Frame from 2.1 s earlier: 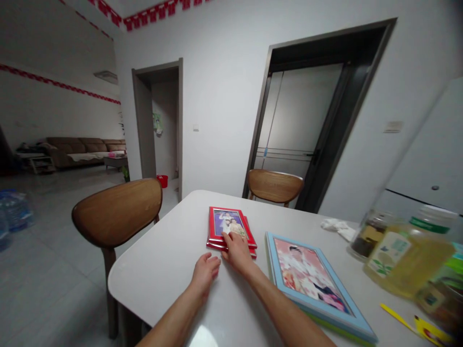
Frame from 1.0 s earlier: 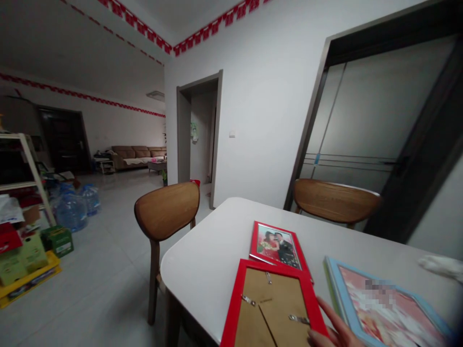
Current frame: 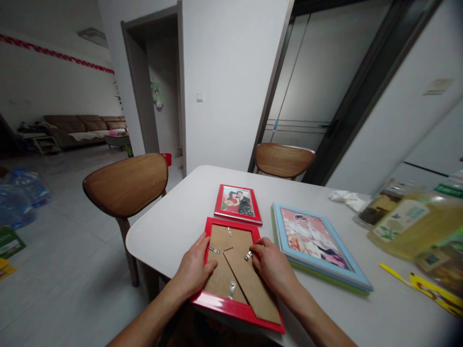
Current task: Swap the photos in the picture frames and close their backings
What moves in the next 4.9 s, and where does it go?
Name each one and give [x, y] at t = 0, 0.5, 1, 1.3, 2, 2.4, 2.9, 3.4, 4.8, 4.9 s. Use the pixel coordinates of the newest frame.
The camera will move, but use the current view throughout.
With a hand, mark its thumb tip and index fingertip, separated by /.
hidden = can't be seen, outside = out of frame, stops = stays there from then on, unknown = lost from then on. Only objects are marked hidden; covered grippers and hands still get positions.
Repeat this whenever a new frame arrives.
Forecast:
larger red picture frame: [234, 269] [233, 268] [235, 269] [234, 269] [235, 270] [236, 271] [241, 286] [241, 270] [246, 270] [246, 271]
larger brown backing board: [234, 266] [231, 267] [233, 267] [234, 267] [234, 267] [235, 268] [226, 249] [180, 242] [175, 244] [175, 244]
purple wedding photo with cream back: hidden hidden hidden hidden hidden hidden hidden [241, 266] [209, 253] [208, 253]
left hand: [214, 262]/[213, 236] [212, 257]/[213, 237] [210, 257]/[213, 236] [210, 257]/[212, 238] [213, 257]/[216, 236] [213, 259]/[215, 237] [210, 237]/[210, 242] [168, 231]/[167, 234] [187, 265]/[188, 248] [187, 265]/[188, 249]
right hand: [254, 254]/[248, 255] [217, 247]/[218, 252] [237, 276]/[224, 263] [235, 291]/[225, 283] [234, 236]/[230, 229] [239, 270]/[236, 255] [237, 252]/[234, 235] [269, 266]/[268, 248] [271, 261]/[271, 248] [270, 260]/[271, 249]

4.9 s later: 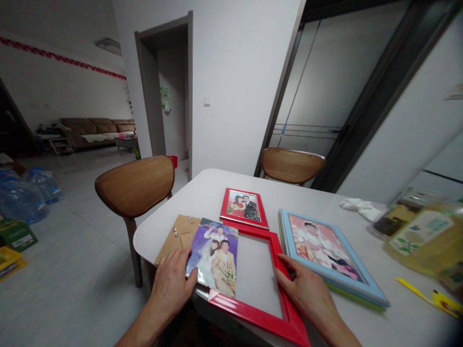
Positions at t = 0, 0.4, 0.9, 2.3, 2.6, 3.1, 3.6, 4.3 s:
larger red picture frame: [252, 276] [252, 276] [249, 272] [250, 272] [250, 272] [253, 273] [253, 273] [247, 266]
larger brown backing board: [182, 243] [182, 243] [182, 243] [182, 243] [182, 243] [183, 245] [200, 242] [246, 263]
purple wedding photo with cream back: [214, 255] [215, 257] [215, 234] [250, 266] [249, 268] [252, 269] [252, 269] hidden
left hand: [193, 266]/[194, 250] [199, 291]/[210, 262] [198, 259]/[209, 242] [239, 308]/[241, 278] [233, 305]/[237, 273] [174, 281]/[178, 253] [192, 272]/[195, 245] [240, 297]/[239, 276]
right hand: [278, 267]/[278, 255] [277, 267]/[277, 259] [252, 265]/[247, 257] [266, 251]/[267, 256] [265, 257]/[270, 256] [191, 273]/[196, 255] [218, 269]/[214, 248] [265, 294]/[260, 276]

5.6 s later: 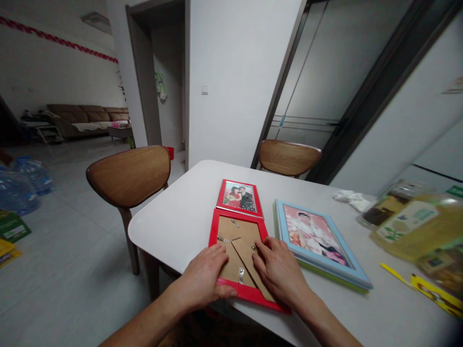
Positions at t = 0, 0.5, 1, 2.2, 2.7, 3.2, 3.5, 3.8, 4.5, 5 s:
larger red picture frame: [241, 254] [241, 252] [240, 252] [242, 257] [239, 254] [272, 237] [308, 227] [335, 232] [322, 233] [314, 219]
larger brown backing board: [239, 253] [240, 250] [239, 250] [241, 254] [238, 251] [265, 240] hidden hidden hidden hidden
purple wedding photo with cream back: hidden hidden hidden hidden hidden hidden [309, 225] [335, 230] [323, 231] [315, 217]
left hand: [235, 299]/[232, 259] [237, 300]/[232, 258] [236, 299]/[232, 266] [237, 318]/[230, 276] [239, 304]/[237, 281] [267, 292]/[253, 261] [299, 242]/[276, 209] [317, 250]/[308, 225] [291, 256]/[286, 224] [282, 240]/[277, 210]
right hand: [256, 252]/[256, 247] [248, 251]/[242, 243] [223, 236]/[220, 238] [238, 215]/[239, 222] [270, 257]/[268, 246] [253, 251]/[239, 239] [332, 234]/[333, 220] [359, 234]/[355, 225] [351, 250]/[350, 239] [347, 227]/[351, 219]

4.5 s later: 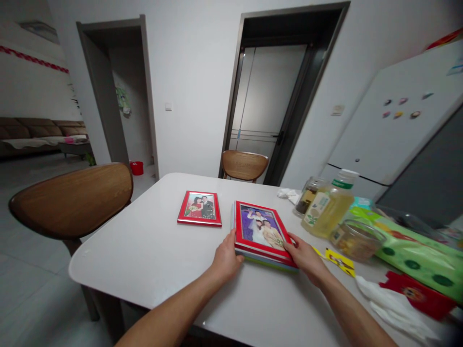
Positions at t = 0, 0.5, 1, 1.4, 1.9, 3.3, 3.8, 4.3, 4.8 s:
larger red picture frame: [263, 230] [257, 219] stops
smaller red picture frame: [200, 207] [200, 207] [195, 232] [193, 266] [177, 234] [191, 241] [194, 245] stops
purple wedding photo with cream back: [263, 228] [257, 217] stops
photo of couple in red dress and dark suit: [200, 206] [200, 206] [195, 231] [193, 262] [172, 233] hidden hidden hidden hidden
left hand: [241, 257]/[235, 228] [235, 243]/[229, 216] [202, 280]/[195, 249] [200, 340]/[197, 294] [186, 260]/[168, 228] [177, 277]/[177, 263] [176, 280]/[175, 266] [177, 280]/[176, 264] [177, 285]/[176, 270]
right hand: [284, 241]/[284, 231] [279, 222]/[283, 215] [209, 248]/[207, 234] [214, 249]/[215, 236] [197, 249]/[196, 233] [187, 258]/[181, 260] [205, 240]/[203, 236] [203, 235]/[202, 237] [178, 234]/[180, 237]

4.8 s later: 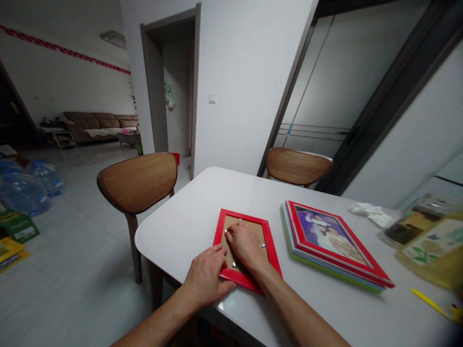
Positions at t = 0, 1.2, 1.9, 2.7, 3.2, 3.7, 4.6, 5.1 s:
smaller red picture frame: [245, 248] [246, 249] [247, 249] [255, 251] [262, 249] [258, 259] stops
smaller brown backing board: [245, 246] [244, 248] [201, 236] [190, 239] stops
photo of couple in red dress and dark suit: hidden hidden [246, 247] [255, 249] [254, 235] [222, 244] [224, 244] [239, 232]
left hand: [231, 285]/[229, 269] [232, 285]/[230, 262] [187, 233]/[189, 225] [254, 280]/[247, 249] [261, 261]/[268, 236] [202, 253]/[201, 235] [236, 283]/[243, 253] [229, 239]/[231, 226]
right hand: [228, 231]/[229, 234] [249, 252]/[247, 240] [262, 250]/[263, 240] [277, 255]/[279, 240] [280, 246]/[287, 229] [284, 261]/[285, 250] [240, 244]/[242, 231] [249, 241]/[245, 233]

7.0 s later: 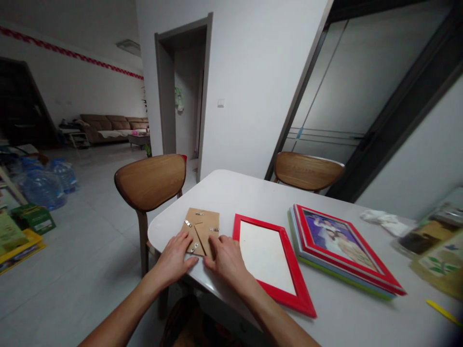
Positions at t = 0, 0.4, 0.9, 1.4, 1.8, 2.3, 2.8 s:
smaller brown backing board: [200, 232] [207, 224] [267, 251] [269, 255] [263, 252] stops
left hand: [195, 258]/[195, 239] [201, 253]/[202, 226] [263, 286]/[260, 249] [260, 277]/[260, 271] [261, 296]/[255, 263] [257, 291]/[250, 261] [258, 298]/[250, 261]
right hand: [206, 257]/[210, 244] [225, 239]/[223, 226] [293, 266]/[289, 255] [288, 278]/[286, 266] [277, 285]/[275, 272] [262, 296]/[251, 276] [278, 258]/[276, 256]

